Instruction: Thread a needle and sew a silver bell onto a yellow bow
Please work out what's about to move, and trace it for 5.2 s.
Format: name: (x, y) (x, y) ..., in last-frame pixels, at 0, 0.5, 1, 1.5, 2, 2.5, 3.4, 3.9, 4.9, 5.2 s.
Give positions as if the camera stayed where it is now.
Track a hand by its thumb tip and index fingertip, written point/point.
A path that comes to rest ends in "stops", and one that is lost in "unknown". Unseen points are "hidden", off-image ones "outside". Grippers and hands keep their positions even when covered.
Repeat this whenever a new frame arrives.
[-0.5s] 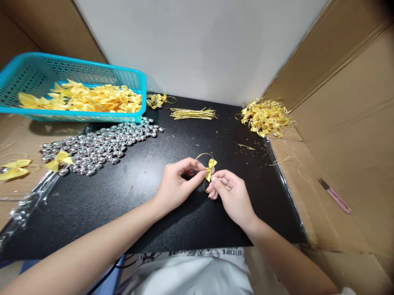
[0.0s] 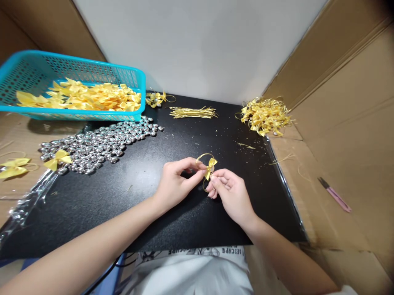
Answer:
yellow ribbon bow with silver bell: (211, 168) (210, 167) (210, 168) (211, 169) (210, 176) (208, 178) (211, 172) stops
thin gold thread: (205, 154) (205, 154) (204, 154) (204, 156) (210, 164) (211, 166) (224, 170) (236, 167) (228, 183) (221, 193)
left hand: (203, 170)/(206, 171) (203, 170)/(205, 172) (203, 170)/(205, 172) (206, 172)/(206, 174) (207, 176)/(207, 179) (209, 179)/(208, 182) (205, 174)/(205, 177) (205, 173)/(205, 175) stops
right hand: (209, 176)/(211, 181) (210, 176)/(210, 181) (208, 177)/(210, 181) (210, 175)/(211, 183) (216, 174)/(212, 169) (215, 174)/(212, 178) (251, 167)/(253, 168) (285, 160)/(289, 159) (273, 189)/(275, 190) (252, 193)/(256, 193)

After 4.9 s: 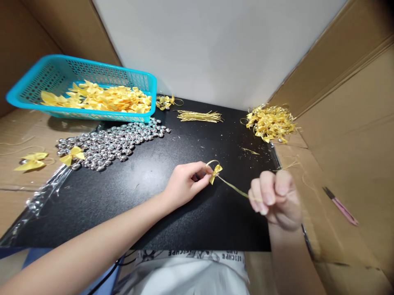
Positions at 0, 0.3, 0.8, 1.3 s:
yellow ribbon bow with silver bell: (215, 174) (217, 174) (219, 187) (220, 188)
thin gold thread: (233, 187) (225, 196) (240, 177) (216, 170)
left hand: (210, 176)/(212, 176) (211, 176)/(213, 177) (219, 188)/(216, 185) (217, 183)/(216, 187)
right hand: (279, 195)/(280, 196) (257, 198)/(261, 198) (276, 169)/(275, 171) (218, 189)/(221, 180)

